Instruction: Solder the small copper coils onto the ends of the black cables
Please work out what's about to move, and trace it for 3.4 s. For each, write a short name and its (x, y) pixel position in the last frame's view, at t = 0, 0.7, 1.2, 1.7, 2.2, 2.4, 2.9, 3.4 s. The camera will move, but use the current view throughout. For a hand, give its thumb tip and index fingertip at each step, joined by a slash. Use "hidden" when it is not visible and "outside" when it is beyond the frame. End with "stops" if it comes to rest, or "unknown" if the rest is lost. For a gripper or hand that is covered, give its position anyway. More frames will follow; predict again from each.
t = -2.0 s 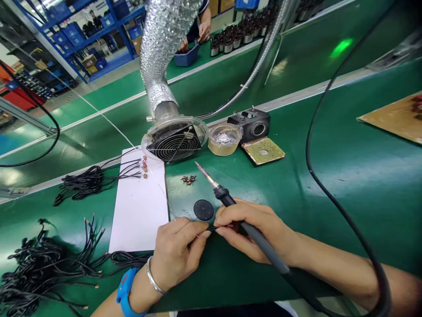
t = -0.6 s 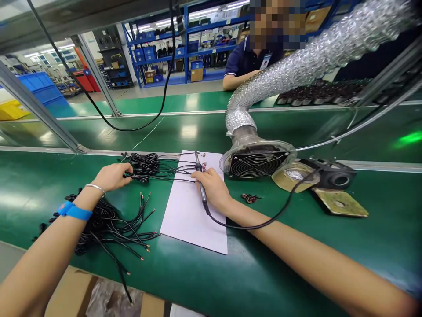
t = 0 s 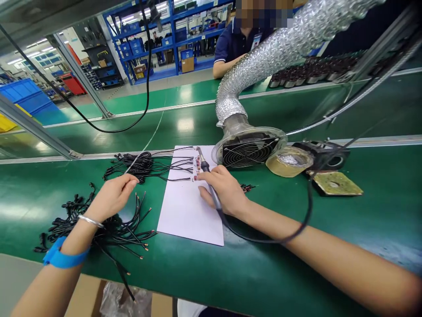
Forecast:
soldering iron: (210, 181) (273, 186) (292, 217) (291, 213) (301, 209) (299, 210) (300, 217) (304, 210)
thin silver solder wire: (145, 148) (178, 137) (209, 151) (218, 164) (221, 164) (221, 167) (221, 162) (227, 162)
left hand: (138, 183)/(138, 185) (173, 175)/(171, 175) (251, 219)/(252, 218) (253, 227)/(261, 221) (254, 212)/(253, 217) (256, 207)/(253, 218) (258, 212)/(255, 222) (263, 219)/(252, 223)
right hand: (204, 186)/(198, 183) (257, 193)/(259, 184) (271, 214)/(274, 211) (279, 219)/(276, 212) (279, 216)/(279, 207) (279, 213)/(281, 212) (289, 223)/(280, 214) (293, 219)/(284, 208)

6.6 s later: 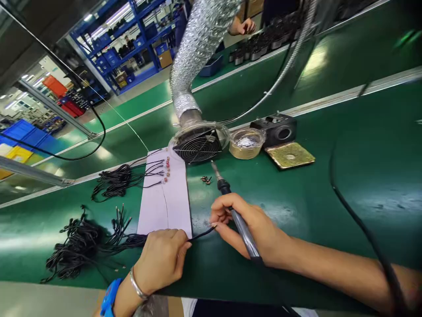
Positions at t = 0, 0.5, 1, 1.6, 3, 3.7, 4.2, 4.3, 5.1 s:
soldering iron: (235, 214) (247, 203) (239, 203) (239, 210) (238, 204) (238, 208) (285, 217) (297, 225) (304, 214)
bundled black cable: (138, 240) (148, 237) (152, 236) (155, 241) (149, 244) (151, 240) stops
thin silver solder wire: (162, 180) hidden hidden (171, 172) (168, 181) (170, 182) (175, 182) (176, 182) (178, 183)
left hand: (185, 243)/(183, 250) (218, 216)/(216, 230) (220, 217)/(215, 230) (210, 209)/(212, 221) (218, 219)/(216, 224) (222, 219)/(218, 224) (211, 210)/(213, 212) stops
right hand: (218, 225)/(212, 210) (221, 214)/(222, 202) (223, 217)/(216, 199) (218, 213)/(223, 211) (225, 210)/(219, 208) (226, 215)/(217, 210) (253, 206)/(237, 192) (261, 212)/(243, 192) (261, 205)/(256, 205)

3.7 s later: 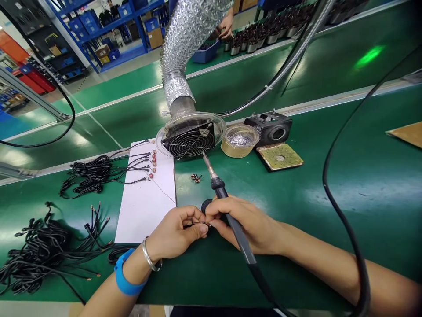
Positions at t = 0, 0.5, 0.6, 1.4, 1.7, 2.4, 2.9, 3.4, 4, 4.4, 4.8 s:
soldering iron: (229, 214) (289, 235) (303, 246) (299, 224) (297, 228) (302, 235) (241, 219) (229, 218) (232, 222) (320, 267) (314, 260)
bundled black cable: (129, 254) (127, 248) (127, 249) (129, 247) (130, 246) (130, 245) (133, 245) (134, 246) (137, 247) stops
thin silver solder wire: (155, 183) (161, 182) (161, 182) (164, 184) (165, 183) (165, 183) (166, 184) (166, 186) (165, 190) (165, 195) (167, 195)
left hand: (211, 225)/(206, 229) (198, 213)/(200, 214) (199, 211)/(201, 213) (200, 211)/(202, 214) (201, 211)/(203, 215) (202, 210)/(203, 215) (206, 210)/(203, 218) (208, 210)/(204, 220) (207, 213)/(204, 226) stops
right hand: (216, 221)/(208, 217) (250, 216)/(235, 202) (258, 223)/(242, 201) (253, 211)/(248, 211) (253, 214)/(248, 215) (261, 222)/(253, 218) (225, 214)/(212, 208) (217, 215)/(206, 211) (222, 217)/(209, 213) (272, 246)/(259, 230) (271, 244)/(262, 232)

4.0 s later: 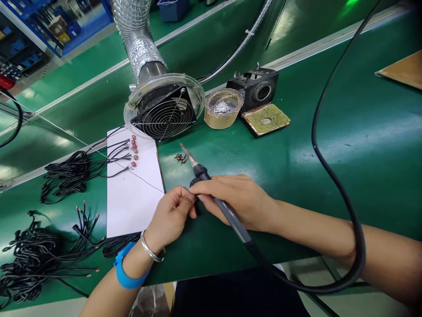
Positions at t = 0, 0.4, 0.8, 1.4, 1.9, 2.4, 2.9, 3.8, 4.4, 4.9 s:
soldering iron: (218, 199) (305, 231) (298, 222) (299, 229) (305, 228) (226, 193) (214, 188) (216, 194) (222, 193) (238, 190)
bundled black cable: (122, 245) (125, 246) (127, 246) (128, 244) (128, 243) (127, 244) (126, 242) (126, 243) (131, 244) (136, 242)
thin silver solder wire: (144, 180) (144, 184) (146, 185) (147, 183) (148, 182) (145, 181) (146, 179) (147, 171) (146, 178) (147, 175)
left hand: (194, 194)/(193, 207) (194, 196)/(194, 210) (194, 197)/(195, 210) (196, 197)/(195, 209) (196, 197)/(196, 209) (191, 189)/(190, 202) (192, 190)/(192, 202) (194, 194)/(195, 204) (196, 190)/(194, 203) (201, 185)/(198, 199)
right hand: (208, 196)/(194, 194) (257, 217)/(242, 204) (257, 213)/(247, 204) (254, 217)/(243, 208) (262, 218)/(253, 206) (211, 194)/(202, 193) (202, 190)/(191, 192) (202, 193)/(192, 194) (206, 194)/(196, 189) (220, 188)/(208, 184)

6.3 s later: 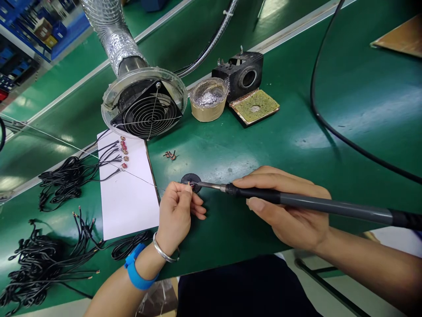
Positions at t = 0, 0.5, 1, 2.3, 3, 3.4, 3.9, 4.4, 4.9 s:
soldering iron: (287, 199) (287, 196) (217, 180) (216, 186) (216, 190) (217, 188) (218, 188) (218, 189) (222, 189)
bundled black cable: (132, 243) (131, 244) (128, 248) (122, 253) stops
thin silver solder wire: (138, 177) (138, 177) (134, 177) (99, 140) stops
small copper coil: (191, 186) (191, 186) (189, 186) hidden hidden hidden hidden (211, 201) (212, 199)
left hand: (193, 182)/(192, 193) (193, 182)/(192, 194) (186, 187)/(187, 201) (194, 210)/(201, 210) (194, 213)/(200, 212) (192, 211)/(198, 212) (194, 213)/(199, 211) stops
right hand: (249, 194)/(234, 187) (248, 192)/(235, 184) (203, 189)/(200, 183) (206, 201)/(197, 193) (202, 202)/(191, 192) (213, 205)/(194, 192) (208, 207)/(194, 191) (209, 210)/(194, 195) (207, 206)/(195, 188)

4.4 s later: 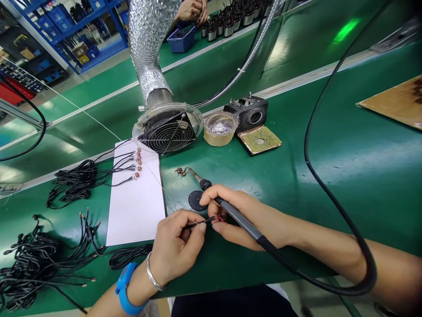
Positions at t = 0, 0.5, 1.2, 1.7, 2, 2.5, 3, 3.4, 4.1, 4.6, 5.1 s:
soldering iron: (228, 207) (231, 208) (232, 205) (235, 206) (234, 207) (240, 210) (235, 209) (171, 193) (137, 177) (136, 180) (230, 174)
bundled black cable: (130, 256) (129, 257) (127, 257) (124, 259) (121, 262) (118, 266) (120, 271) (13, 255) (76, 202) (72, 202) (60, 206)
thin silver solder wire: (138, 156) (138, 156) (138, 156) (138, 156) (138, 156) (138, 156) (138, 156) (138, 156) (138, 156) (49, 169) (145, 155)
small copper coil: (218, 217) (220, 217) (218, 216) (219, 219) (220, 220) hidden hidden hidden hidden hidden (131, 183)
left hand: (201, 225)/(204, 226) (204, 226)/(205, 225) (200, 224)/(205, 222) (201, 227)/(206, 225) (203, 230)/(208, 229) (201, 227)/(205, 223) (128, 264)/(130, 254) (34, 248)/(35, 240) (79, 195)/(77, 192) (63, 203)/(66, 197) (153, 210)/(162, 204)
right hand: (217, 226)/(205, 209) (214, 222)/(205, 203) (216, 226)/(204, 205) (218, 225)/(205, 205) (220, 226)/(207, 207) (220, 220)/(214, 219) (218, 216)/(209, 217) (156, 197)/(148, 196) (139, 176)/(129, 175) (134, 182)/(126, 180) (214, 176)/(217, 172)

